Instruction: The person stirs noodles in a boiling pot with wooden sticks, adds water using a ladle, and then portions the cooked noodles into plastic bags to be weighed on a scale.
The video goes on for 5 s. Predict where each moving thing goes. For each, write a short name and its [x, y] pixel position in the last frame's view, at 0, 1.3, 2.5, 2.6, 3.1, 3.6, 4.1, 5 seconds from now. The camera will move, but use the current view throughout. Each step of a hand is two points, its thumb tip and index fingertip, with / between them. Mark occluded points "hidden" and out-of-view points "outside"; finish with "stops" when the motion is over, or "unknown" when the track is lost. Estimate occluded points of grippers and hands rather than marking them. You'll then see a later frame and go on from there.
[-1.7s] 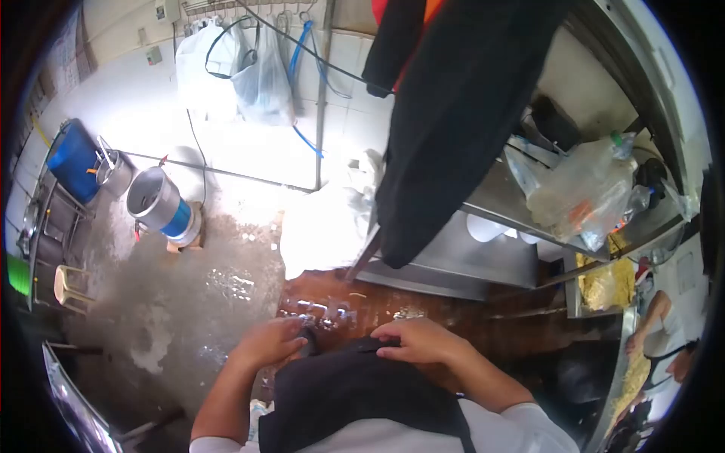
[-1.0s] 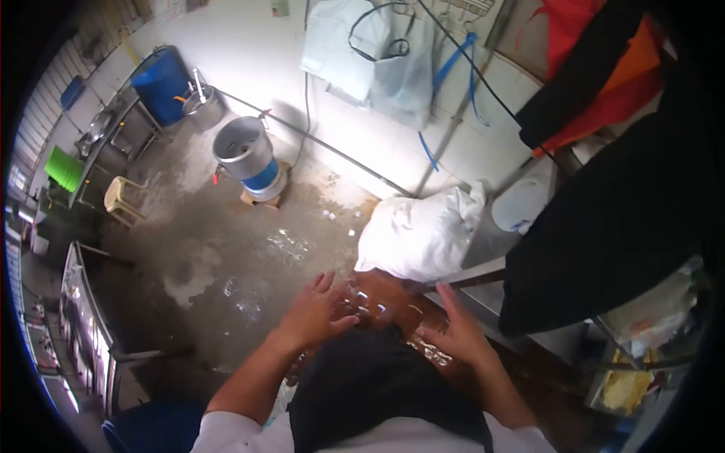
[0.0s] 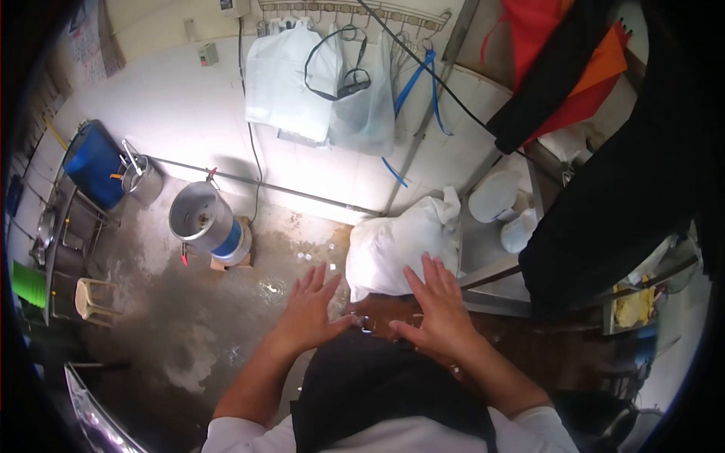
left hand: [352, 317]/[337, 274] [336, 320]/[325, 281] [214, 358]/[185, 334] [204, 361]/[184, 340] [149, 339]/[140, 330] [117, 319]/[111, 319] [95, 315]/[92, 309] [111, 284]/[109, 267]
right hand: [396, 322]/[410, 266] [387, 300]/[393, 240] [235, 325]/[203, 279] [206, 319]/[180, 278] [146, 313]/[133, 294] [111, 289]/[106, 284] [93, 295]/[90, 288] [124, 277]/[124, 262]

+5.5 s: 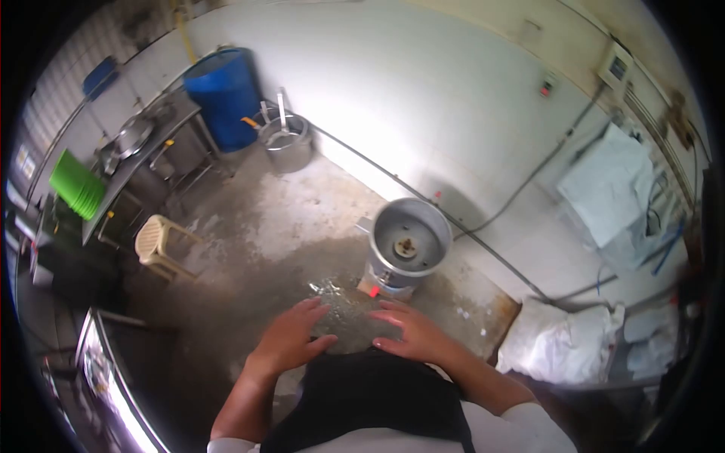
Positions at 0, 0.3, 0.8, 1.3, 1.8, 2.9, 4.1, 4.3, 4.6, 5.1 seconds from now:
left hand: [333, 339]/[327, 305] [323, 351]/[313, 321] [337, 351]/[327, 320] [335, 349]/[327, 318] [336, 356]/[329, 324] unknown
right hand: [377, 343]/[373, 312] [369, 348]/[362, 320] [376, 352]/[369, 335] stops

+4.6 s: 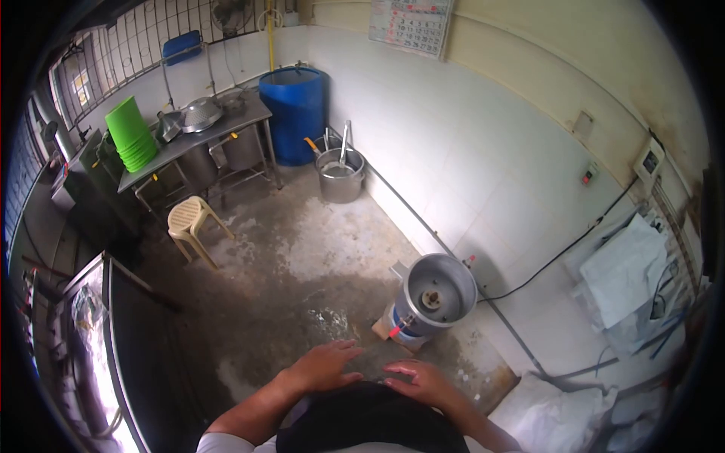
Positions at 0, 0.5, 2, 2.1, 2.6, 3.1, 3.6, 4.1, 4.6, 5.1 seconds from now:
left hand: [359, 375]/[360, 347] [358, 375]/[360, 348] [366, 373]/[386, 342] [358, 376]/[379, 346] [349, 404]/[370, 378] [402, 447]/[426, 423] [401, 449]/[428, 424] unknown

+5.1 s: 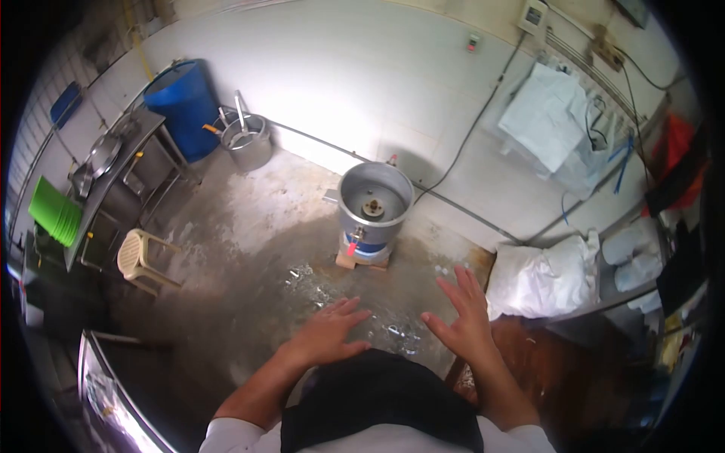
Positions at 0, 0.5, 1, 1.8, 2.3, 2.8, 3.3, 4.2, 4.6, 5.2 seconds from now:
right hand: [426, 317]/[441, 278] [414, 316]/[422, 280] [419, 320]/[429, 287] [392, 325]/[414, 264] [400, 323]/[414, 272] unknown

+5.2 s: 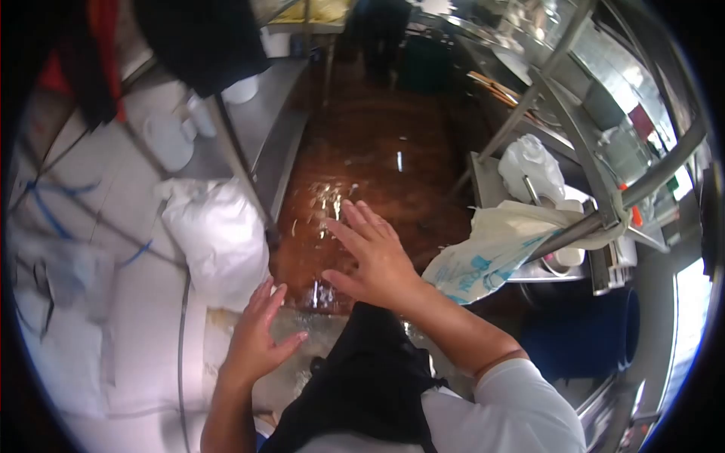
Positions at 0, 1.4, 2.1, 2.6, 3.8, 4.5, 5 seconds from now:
steel ladle with tube handle: hidden [583, 50] [618, 136] [528, 18] [417, 50] [466, 6] [540, 41]
left hand: [302, 335]/[282, 287] [434, 28]/[440, 22] [444, 24]/[449, 23] [432, 22]/[435, 22] [399, 19]/[393, 22] [428, 20]/[429, 22] [456, 29]/[456, 31]
right hand: [332, 271]/[333, 218] [567, 50]/[558, 53] [627, 129]/[620, 128] [517, 21]/[519, 25] [415, 51]/[416, 52] [465, 5]/[465, 8] [533, 43]/[535, 46]

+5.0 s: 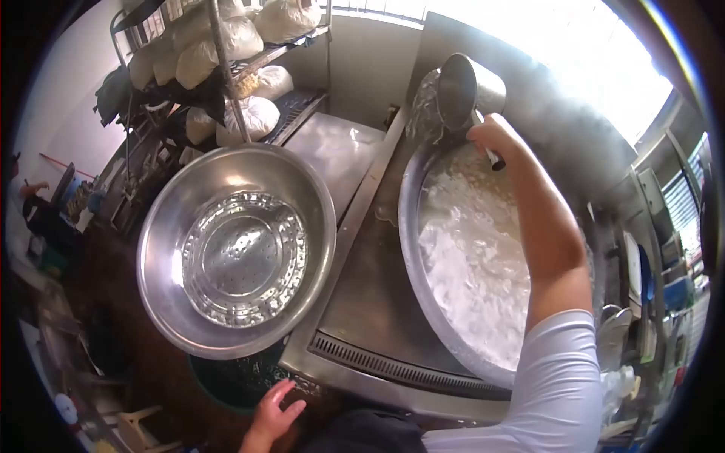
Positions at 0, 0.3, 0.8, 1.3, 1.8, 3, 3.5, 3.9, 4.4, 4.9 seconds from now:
steel ladle with tube handle: [469, 94] [467, 110] [408, 210] [340, 254] [354, 257] [365, 323] [359, 325] stops
long wooden stick: [573, 417] [573, 417] [573, 417] [573, 417] [573, 417] [577, 408] [578, 393] [579, 372] [572, 305] [502, 356]
long wooden stick: [582, 413] [582, 413] [582, 413] [582, 413] [582, 413] [581, 408] [582, 395] [582, 379] [579, 335] [591, 330]
left hand: [304, 403]/[292, 381] [335, 265]/[329, 249] [361, 231]/[375, 229] [376, 320]/[382, 309] [365, 320]/[363, 318] [382, 372]/[367, 351] unknown
right hand: [470, 135]/[478, 142] [474, 146]/[484, 158] [405, 283]/[409, 281] [392, 302]/[379, 301] [381, 332]/[385, 316] [564, 441]/[574, 435] unknown

